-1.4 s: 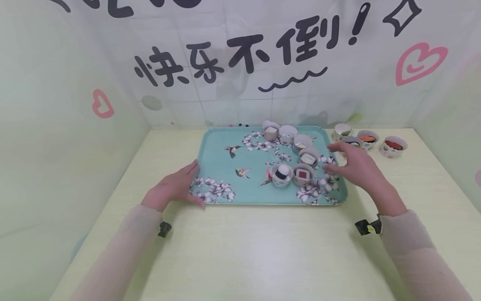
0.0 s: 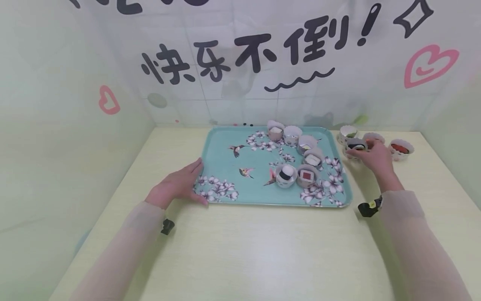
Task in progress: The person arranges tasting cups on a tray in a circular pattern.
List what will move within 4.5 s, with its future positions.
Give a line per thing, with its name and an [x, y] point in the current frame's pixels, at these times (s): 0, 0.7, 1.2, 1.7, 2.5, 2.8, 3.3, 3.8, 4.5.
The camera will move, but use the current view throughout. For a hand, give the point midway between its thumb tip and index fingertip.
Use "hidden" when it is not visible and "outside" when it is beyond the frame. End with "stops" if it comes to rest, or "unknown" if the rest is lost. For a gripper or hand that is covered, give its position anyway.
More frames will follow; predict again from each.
paper cup with dark seaweed hand roll: [356, 148] [354, 148] [358, 148] [355, 142] [326, 135] [309, 139] [285, 145] [270, 156] [268, 166]
right hand: [350, 146] [348, 146] [351, 145] [348, 139] [318, 131] [302, 134] [277, 142] [262, 153] [260, 164]

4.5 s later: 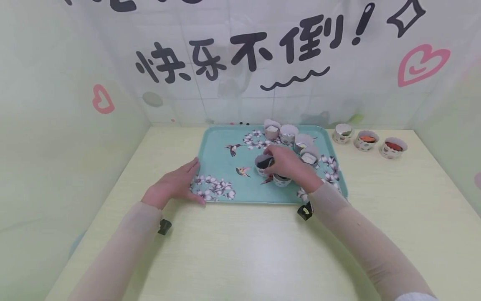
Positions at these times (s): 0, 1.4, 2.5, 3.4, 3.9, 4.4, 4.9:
right hand: [257, 163] [259, 165] [281, 163] [300, 161] [310, 162] [324, 160] [338, 156]

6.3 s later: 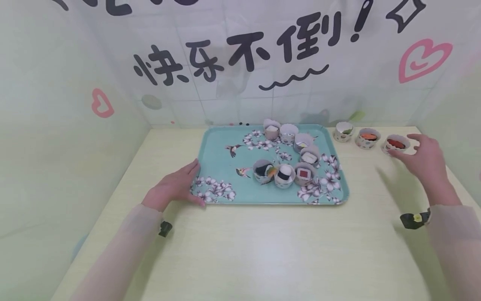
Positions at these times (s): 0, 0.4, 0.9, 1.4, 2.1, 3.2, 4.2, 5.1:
paper cup with red roe sushi: [396, 145] [396, 145] [396, 145] [395, 145] [390, 147] [386, 135] [338, 132] [297, 138]
right hand: [392, 141] [400, 136] [397, 139] [391, 142] [386, 148] [379, 133] [329, 130] [289, 136]

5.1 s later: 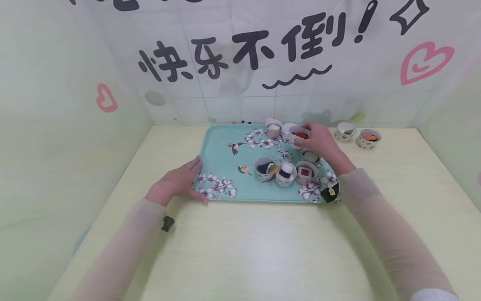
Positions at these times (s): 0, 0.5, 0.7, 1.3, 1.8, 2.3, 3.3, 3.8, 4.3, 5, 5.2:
paper cup with red roe sushi: [299, 136] [280, 141] [273, 143] [255, 148] [252, 156] stops
right hand: [291, 135] [271, 140] [264, 141] [244, 145] [242, 153] [245, 149] [276, 139] [294, 139] [312, 137] [335, 137] [341, 137]

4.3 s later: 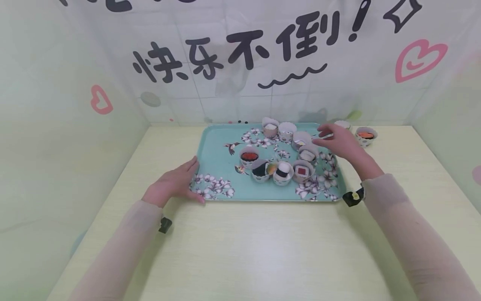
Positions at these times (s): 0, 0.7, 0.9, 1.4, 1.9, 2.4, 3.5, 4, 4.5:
paper cup with orange-topped sushi: [365, 136] [365, 136] [365, 136] [365, 136] [363, 138] [362, 138] [355, 142] [354, 142] [356, 127]
right hand: [308, 136] [331, 135] [337, 135] [354, 130] [364, 130] [358, 137] [348, 143] [346, 141] [347, 125]

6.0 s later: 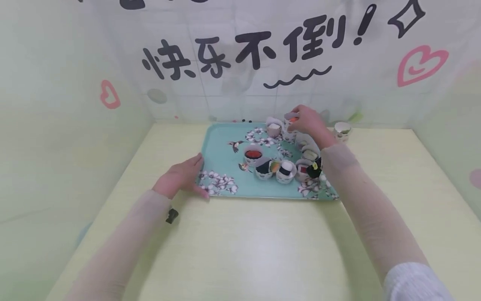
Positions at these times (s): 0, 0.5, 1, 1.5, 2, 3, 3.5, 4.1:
paper cup with orange-topped sushi: [292, 123] [272, 127] [258, 133] [253, 139] stops
right hand: [283, 122] [262, 127] [249, 134] [244, 137] [244, 136] [264, 128] [280, 125] [301, 123]

